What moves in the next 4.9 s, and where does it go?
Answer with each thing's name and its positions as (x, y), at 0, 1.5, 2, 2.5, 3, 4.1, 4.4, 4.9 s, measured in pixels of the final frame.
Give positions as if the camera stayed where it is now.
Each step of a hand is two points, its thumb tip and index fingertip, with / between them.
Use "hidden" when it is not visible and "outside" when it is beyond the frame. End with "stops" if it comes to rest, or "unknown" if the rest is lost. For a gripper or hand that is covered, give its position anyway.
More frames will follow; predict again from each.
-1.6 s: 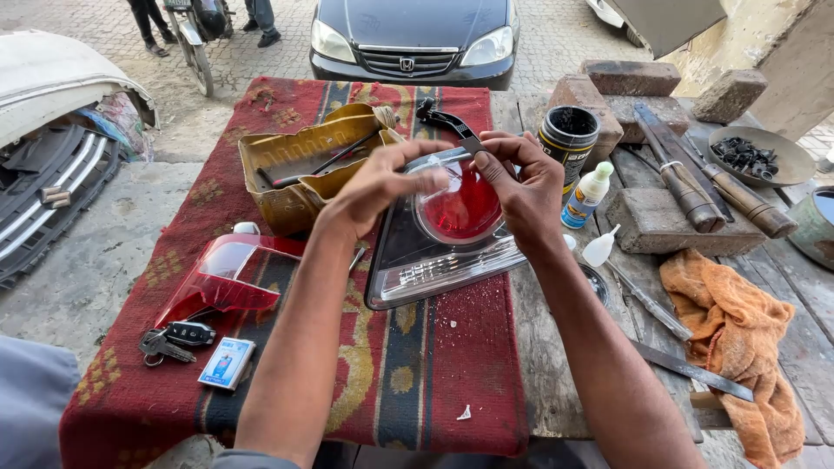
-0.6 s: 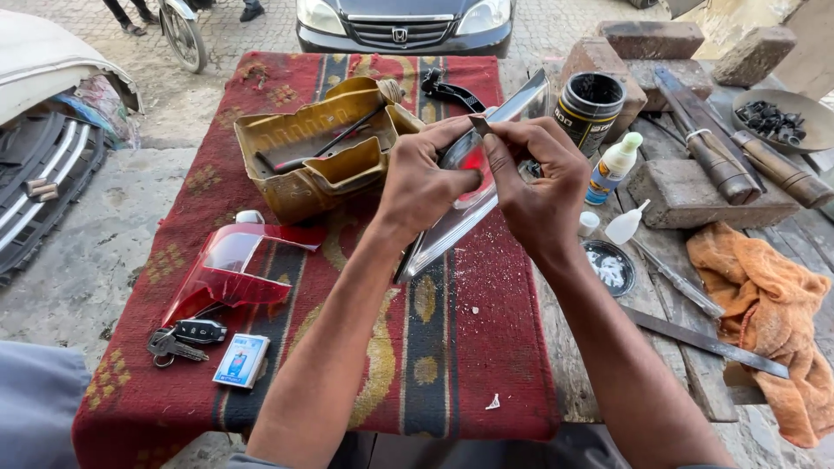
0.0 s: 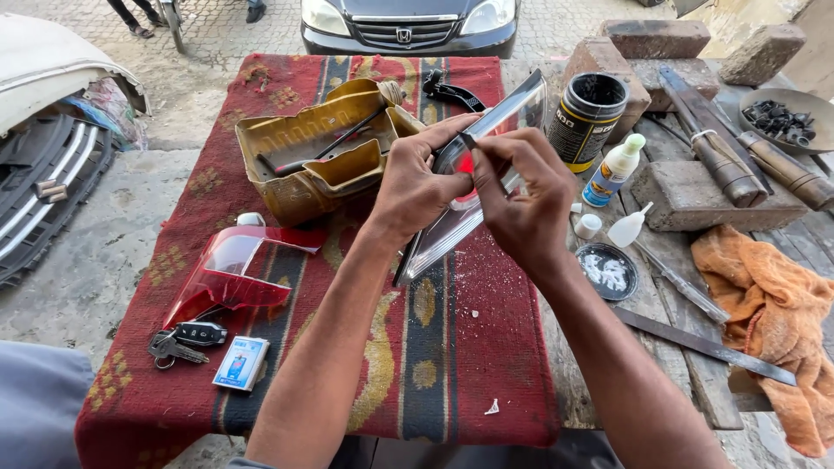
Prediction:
car tail light with round red lens: (463, 182) (474, 184) (471, 185) (472, 184) (473, 180) (477, 184) stops
small flat metal scraper blade: (468, 142) (485, 133) (471, 146) (474, 142) (484, 129) (487, 133) (493, 125) (474, 145)
right hand: (474, 148)/(474, 144) (494, 141)/(490, 139) (479, 153)/(478, 150) (484, 149)/(481, 143) (494, 139)/(493, 137) (497, 141)/(492, 136) (499, 135)/(495, 130) (479, 151)/(477, 148)

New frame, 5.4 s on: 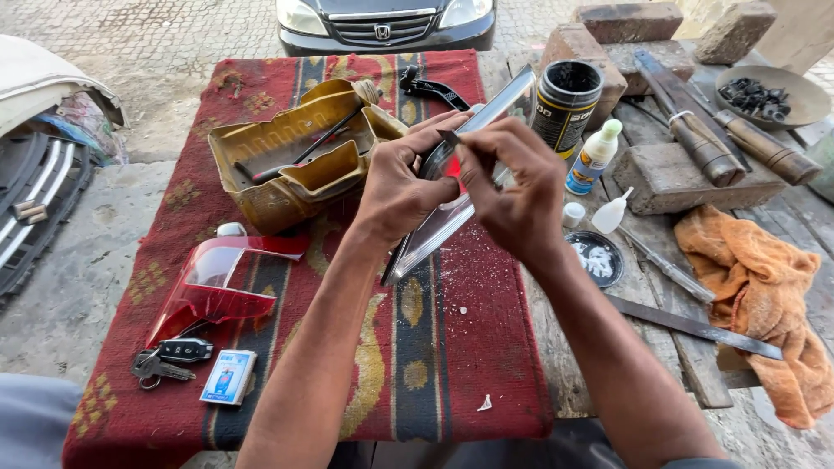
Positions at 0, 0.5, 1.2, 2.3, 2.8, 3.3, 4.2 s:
small flat metal scraper blade: (448, 137) (461, 132) (458, 125) (447, 137) (463, 118) (466, 114) (466, 127)
right hand: (459, 147)/(456, 142) (471, 140)/(465, 133) (469, 134)/(464, 131) (458, 146)/(454, 141) (472, 128)/(468, 123) (475, 123)/(469, 118) (476, 137)/(470, 134)

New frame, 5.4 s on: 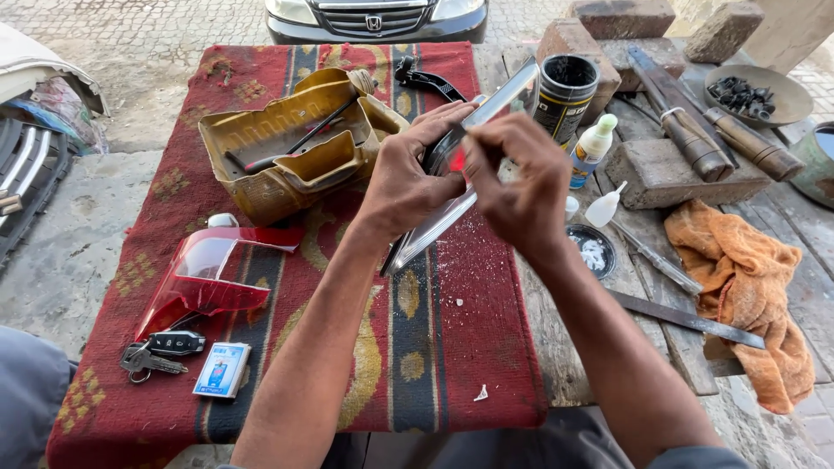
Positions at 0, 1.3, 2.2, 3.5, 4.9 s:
car tail light with round red lens: (459, 173) (471, 180) (468, 184) stops
small flat metal scraper blade: (460, 132) (481, 114) (463, 124) (449, 130) (437, 142)
left hand: (461, 175)/(468, 112) (460, 179)/(459, 123) (454, 178)/(456, 123) (457, 173)/(460, 125) (474, 165)/(479, 138)
right hand: (469, 140)/(463, 140) (488, 122)/(485, 116) (473, 130)/(469, 127) (456, 138)/(453, 135) (448, 148)/(445, 145)

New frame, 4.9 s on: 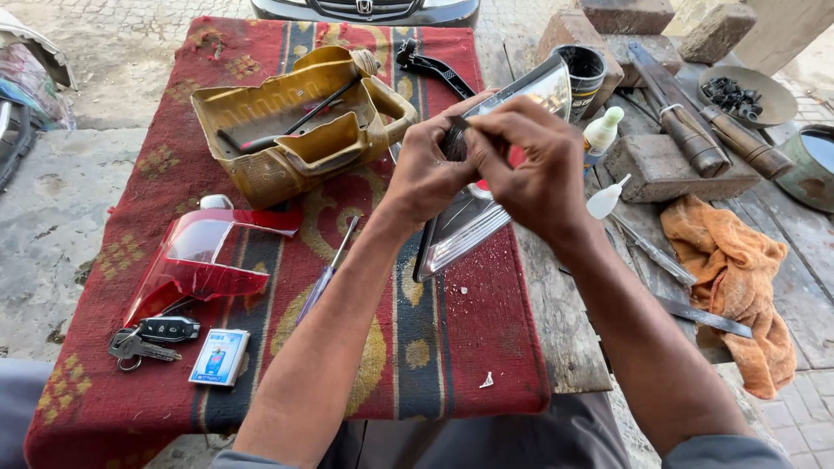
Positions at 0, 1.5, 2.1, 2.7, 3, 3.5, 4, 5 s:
car tail light with round red lens: (483, 172) (490, 176) (498, 168) (498, 175) stops
small flat metal scraper blade: (459, 122) (483, 117) (508, 104) (493, 123) (501, 121) (515, 100) (515, 91) (493, 113)
left hand: (490, 150)/(496, 122) (492, 169)/(500, 107) (495, 167)/(502, 104) (504, 167)/(510, 105) (494, 166)/(506, 101) (501, 169)/(509, 102) (504, 167)/(505, 99) (498, 174)/(511, 113)
right hand: (469, 129)/(466, 126) (491, 125)/(486, 120) (521, 117)/(518, 108) (502, 131)/(498, 126) (509, 129)/(504, 130) (523, 113)/(520, 110) (524, 103)/(521, 100) (504, 121)/(497, 120)

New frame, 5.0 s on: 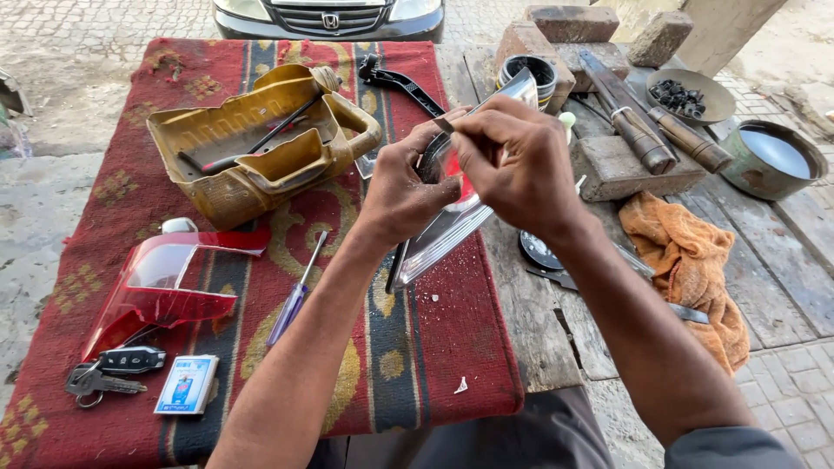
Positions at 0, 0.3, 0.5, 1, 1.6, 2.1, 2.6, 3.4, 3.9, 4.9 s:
small flat metal scraper blade: (444, 125) (462, 111) (444, 125) (461, 117) (449, 129) (435, 139) (444, 141) (454, 126) (445, 143) (452, 129)
left hand: (456, 183)/(464, 124) (460, 181)/(465, 118) (462, 182)/(468, 120) (459, 182)/(466, 117) (458, 186)/(468, 124) (461, 184)/(464, 124) (456, 186)/(467, 113) (451, 189)/(463, 104) (457, 179)/(461, 106) (447, 184)/(456, 103)
right hand: (455, 133)/(448, 132) (469, 128)/(462, 126) (459, 132)/(451, 135) (470, 128)/(468, 122) (457, 137)/(453, 132) (444, 144)/(439, 141) (454, 147)/(446, 144) (464, 134)/(455, 132) (451, 151)/(447, 149) (459, 138)/(456, 140)

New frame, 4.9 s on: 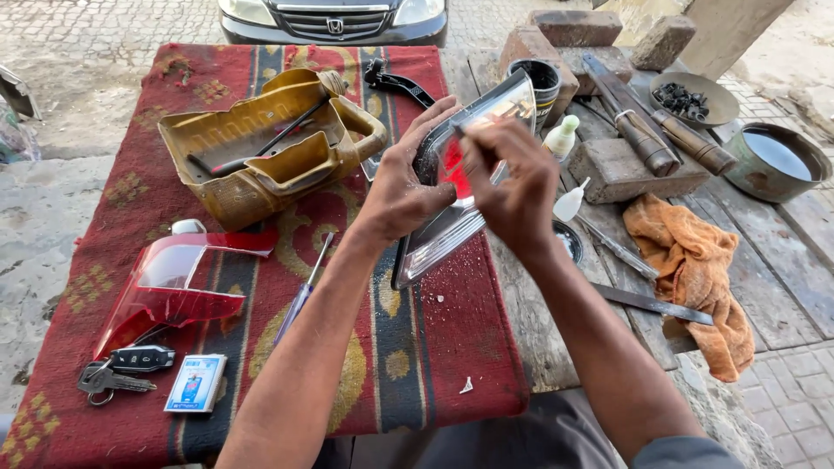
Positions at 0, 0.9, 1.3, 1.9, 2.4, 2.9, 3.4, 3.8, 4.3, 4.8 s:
small flat metal scraper blade: (459, 130) (426, 142) (432, 138) (452, 125) (436, 138) (432, 144) (454, 128) (441, 137) (452, 133) (466, 126)
left hand: (454, 185)/(462, 105) (464, 184)/(460, 100) (467, 186)/(464, 110) (453, 190)/(463, 105) (472, 188)/(466, 108) (474, 176)/(462, 104) (460, 190)/(471, 105) (470, 183)/(469, 107) (459, 193)/(468, 108) (461, 190)/(461, 102)
right hand: (466, 139)/(463, 141) (433, 147)/(429, 146) (438, 142)/(434, 141) (463, 132)/(456, 129) (445, 141)/(438, 140) (441, 152)/(438, 146) (462, 133)/(458, 133) (450, 146)/(448, 138) (461, 142)/(456, 139) (475, 137)/(474, 134)

